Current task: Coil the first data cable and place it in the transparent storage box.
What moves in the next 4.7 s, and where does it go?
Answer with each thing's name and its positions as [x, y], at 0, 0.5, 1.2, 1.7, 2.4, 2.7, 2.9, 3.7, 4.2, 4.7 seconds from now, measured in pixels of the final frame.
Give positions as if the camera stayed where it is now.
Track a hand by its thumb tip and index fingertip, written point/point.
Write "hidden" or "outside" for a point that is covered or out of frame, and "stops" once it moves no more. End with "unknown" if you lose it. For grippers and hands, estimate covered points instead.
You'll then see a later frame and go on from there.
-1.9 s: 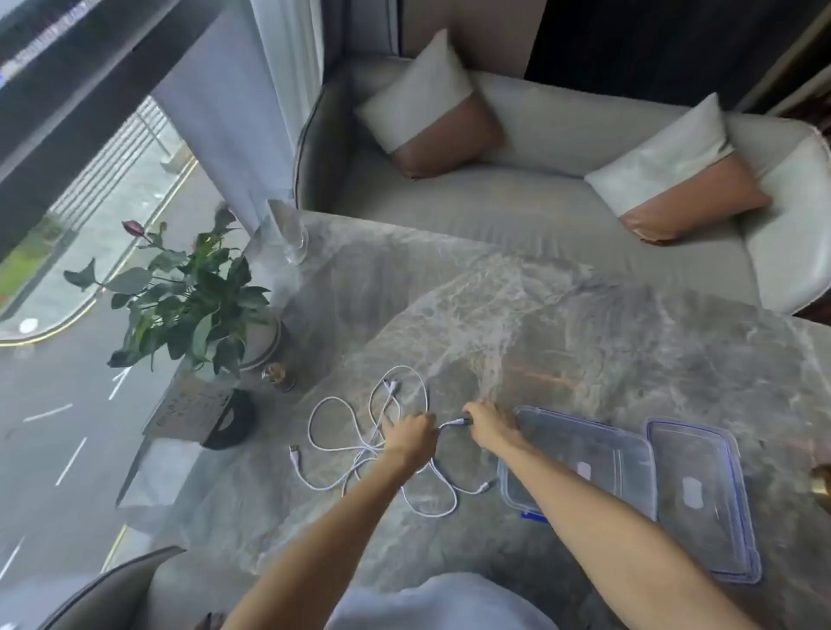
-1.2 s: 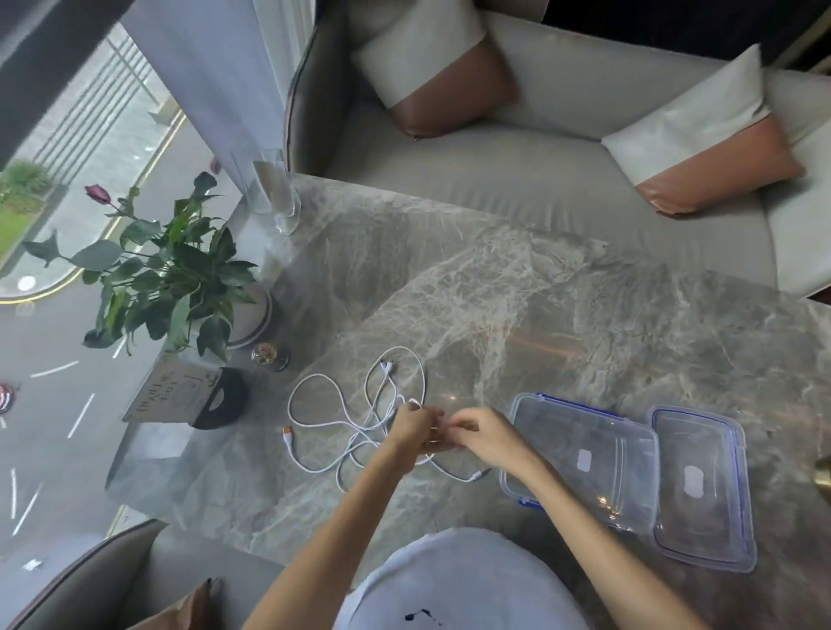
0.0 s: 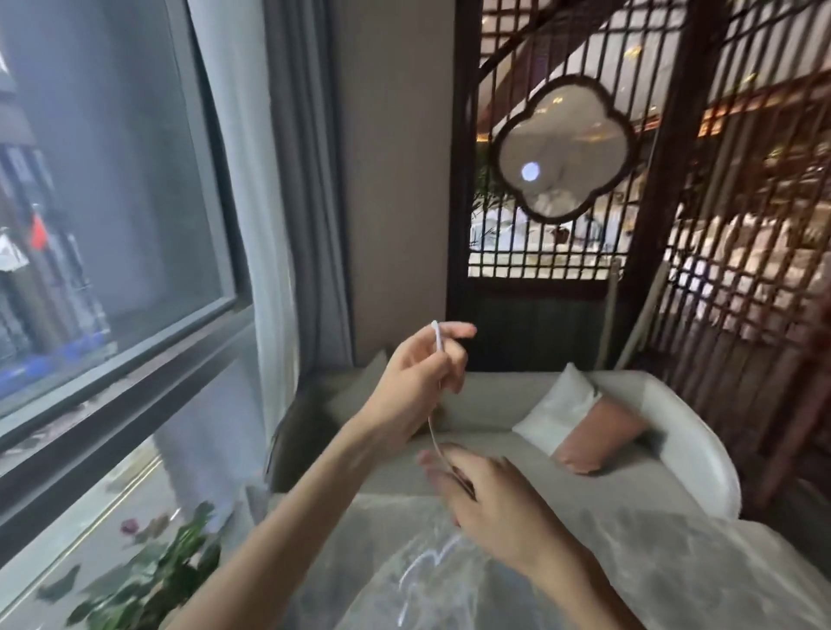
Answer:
white data cable: [435, 435] [531, 439] [549, 431] [458, 396] [481, 383] [446, 368] [457, 391] [486, 404] [440, 393] [477, 443]
left hand: [451, 368]/[475, 336] [500, 385]/[536, 402] [504, 389]/[538, 445] [465, 357]/[472, 326] [492, 418]/[527, 366] [461, 387]/[480, 327] [461, 425]/[491, 356] [495, 452]/[546, 376] [440, 434]/[465, 360] [468, 498]/[525, 415]
right hand: [430, 467]/[422, 464] [505, 421]/[491, 424] [520, 386]/[515, 394] [456, 428]/[464, 472] [482, 355]/[469, 355] [456, 441]/[438, 447] [482, 460]/[481, 470] [481, 332]/[491, 336] [465, 503]/[459, 500] [484, 391]/[477, 392]

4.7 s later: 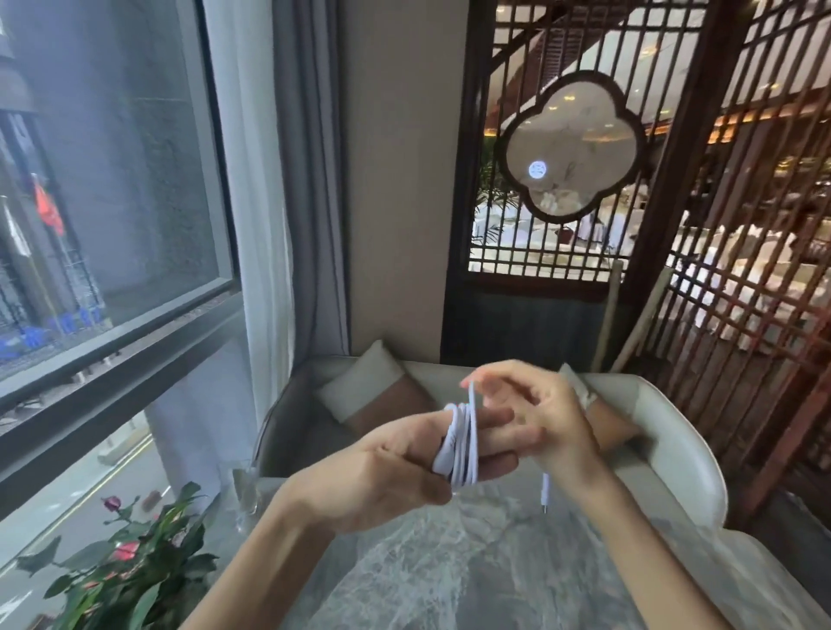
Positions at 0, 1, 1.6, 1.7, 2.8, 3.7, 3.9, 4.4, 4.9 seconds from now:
white data cable: [461, 442] [478, 448] [450, 455] [449, 455] [466, 434] [464, 424] [465, 446] [474, 467] [479, 461]
left hand: [448, 498]/[512, 415] [467, 508]/[521, 433] [437, 489]/[497, 467] [436, 484]/[490, 475] [453, 415]/[458, 414] [455, 421]/[439, 425] [477, 447]/[464, 426] [470, 475]/[483, 460] [460, 477]/[482, 446]
right hand: [471, 389]/[464, 389] [499, 378]/[487, 390] [475, 437]/[440, 430] [474, 445]/[447, 436] [480, 426]/[473, 430] [472, 412]/[488, 440] [470, 429]/[467, 450] [479, 438]/[471, 445] [476, 430]/[466, 445]

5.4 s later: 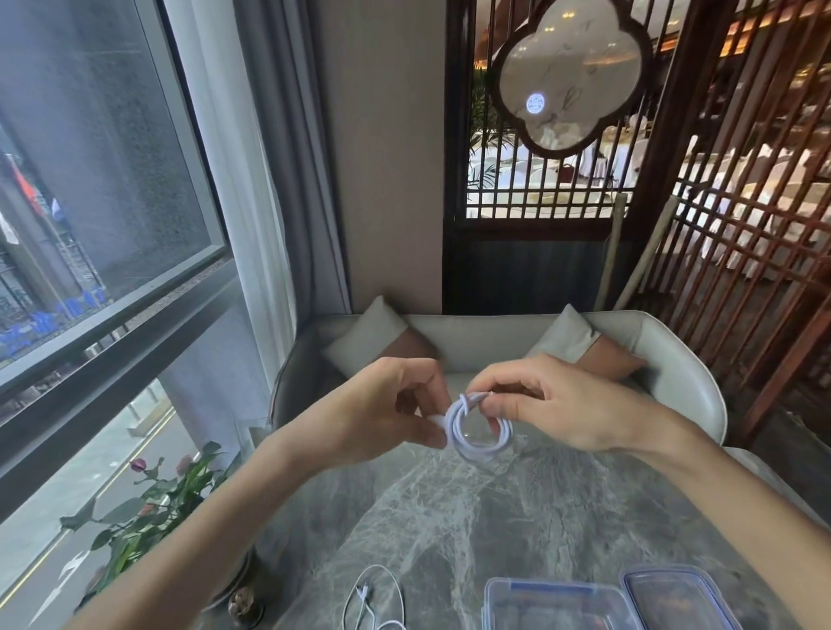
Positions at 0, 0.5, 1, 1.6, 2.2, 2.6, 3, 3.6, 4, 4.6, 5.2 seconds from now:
white data cable: [476, 426] [461, 444] [454, 448] [471, 455] [457, 450] [474, 454] [478, 460] [503, 460] [522, 457] [508, 513] outside
left hand: [447, 442]/[443, 422] [395, 424]/[413, 431] [368, 425]/[392, 430] [454, 413]/[475, 427] [440, 418]/[448, 430] [448, 420]/[457, 419] [461, 432]/[466, 435] [487, 438]/[499, 431] [506, 449]/[515, 444] [500, 499]/[496, 477] outside
right hand: [472, 402]/[459, 412] [460, 415]/[454, 436] [466, 421]/[441, 427] [468, 409]/[450, 410] [460, 410]/[451, 409] [477, 426]/[470, 427] [489, 444]/[464, 434] [473, 480]/[462, 425] [521, 441]/[522, 435] [520, 510]/[513, 487] outside

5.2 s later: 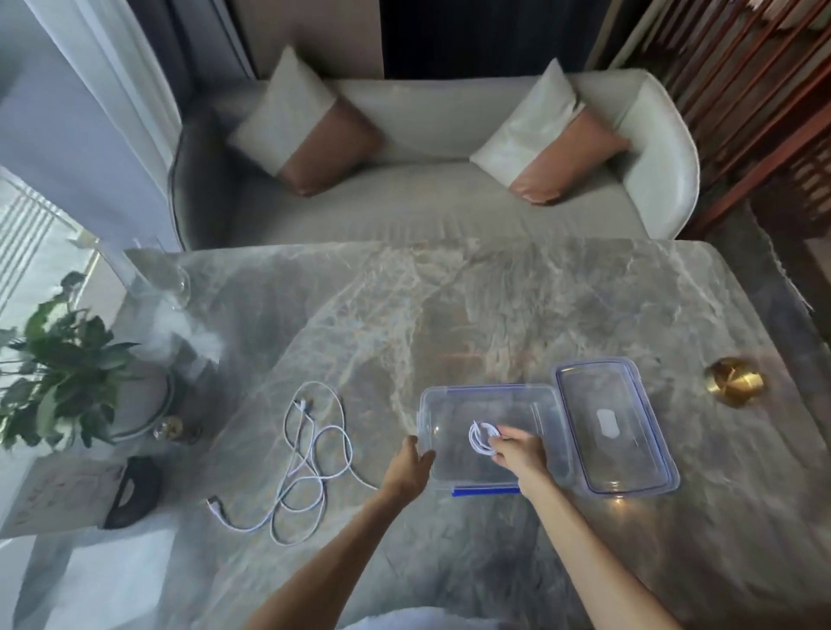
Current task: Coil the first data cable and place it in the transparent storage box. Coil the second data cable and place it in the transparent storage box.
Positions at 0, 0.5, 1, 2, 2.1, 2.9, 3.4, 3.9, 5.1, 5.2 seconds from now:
white data cable: [484, 438] [435, 419] stops
white data cable: [286, 483] [286, 483] [286, 483] [188, 450] [178, 413] [499, 388] [418, 318] [412, 272] [406, 305] [384, 310]
left hand: [430, 454]/[415, 445] [428, 463]/[411, 454] [361, 455]/[367, 442] [189, 382]/[189, 382] [143, 276]/[177, 217] [430, 143]/[577, 494] [323, 29]/[518, 292] [398, 138]/[466, 180] [299, 93]/[495, 376] [285, 83]/[479, 350]
right hand: [491, 445]/[490, 434] [445, 419]/[449, 409] [460, 396]/[453, 392] [206, 346]/[204, 369] [195, 325]/[211, 368] unknown

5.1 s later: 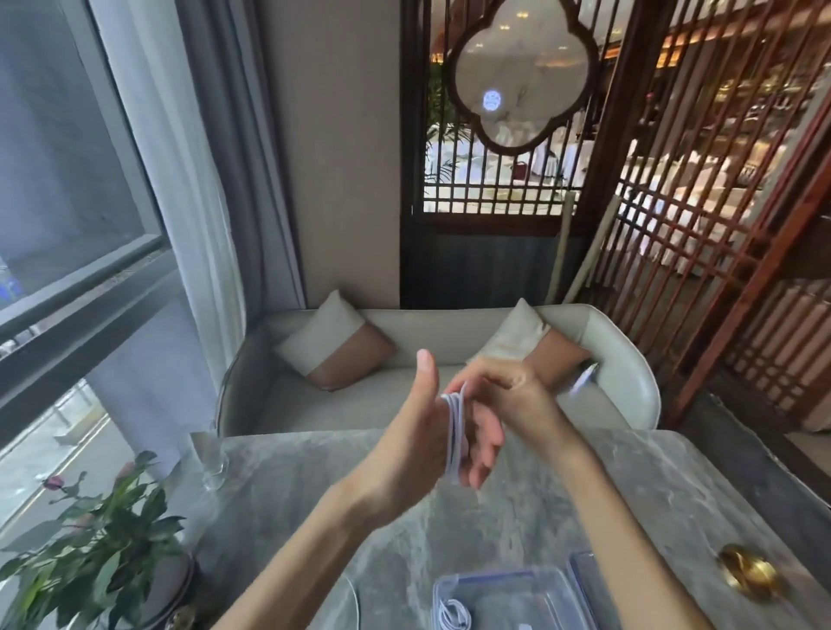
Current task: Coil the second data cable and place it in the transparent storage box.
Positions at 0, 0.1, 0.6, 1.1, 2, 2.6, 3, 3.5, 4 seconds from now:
white data cable: [454, 433] [444, 436] [438, 461] [413, 472] [401, 421] [414, 438] [415, 453] [415, 448] [437, 450]
left hand: [427, 354]/[497, 455] [421, 350]/[490, 443] [425, 389]/[497, 486] [425, 393]/[464, 473] [424, 383]/[439, 460] [422, 403]/[397, 470] [448, 426]/[420, 503] [450, 412]/[411, 494] [439, 386]/[428, 489]
right hand: [452, 383]/[452, 391] [436, 415]/[435, 435] [452, 406]/[456, 411] [421, 454]/[408, 461] [433, 458]/[417, 424] [430, 473]/[396, 437] [432, 446]/[400, 415] [436, 436]/[411, 438] [438, 432]/[419, 436]

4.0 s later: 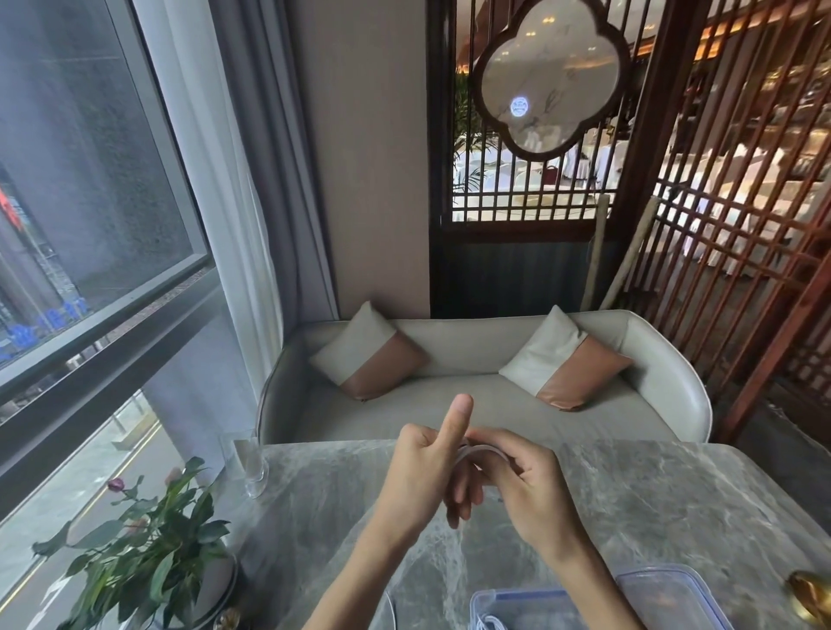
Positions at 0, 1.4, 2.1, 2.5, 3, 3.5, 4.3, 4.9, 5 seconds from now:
white data cable: [471, 461] [454, 466] [469, 451] [467, 452] [472, 466] [462, 475] [461, 498] [458, 487] [457, 485]
left hand: [472, 397]/[463, 501] [449, 450]/[477, 467] [468, 455]/[466, 444] [471, 470]/[466, 445] [457, 472]/[457, 471] [439, 498]/[461, 476] [465, 482]/[466, 515] [452, 437]/[484, 513] [459, 443]/[489, 502]
right hand: [471, 443]/[453, 447] [448, 432]/[440, 435] [462, 438]/[447, 443] [464, 433]/[445, 442] [461, 444]/[450, 459] [448, 460]/[441, 459] [445, 488]/[435, 488] [472, 444]/[445, 444] [472, 441]/[447, 441]

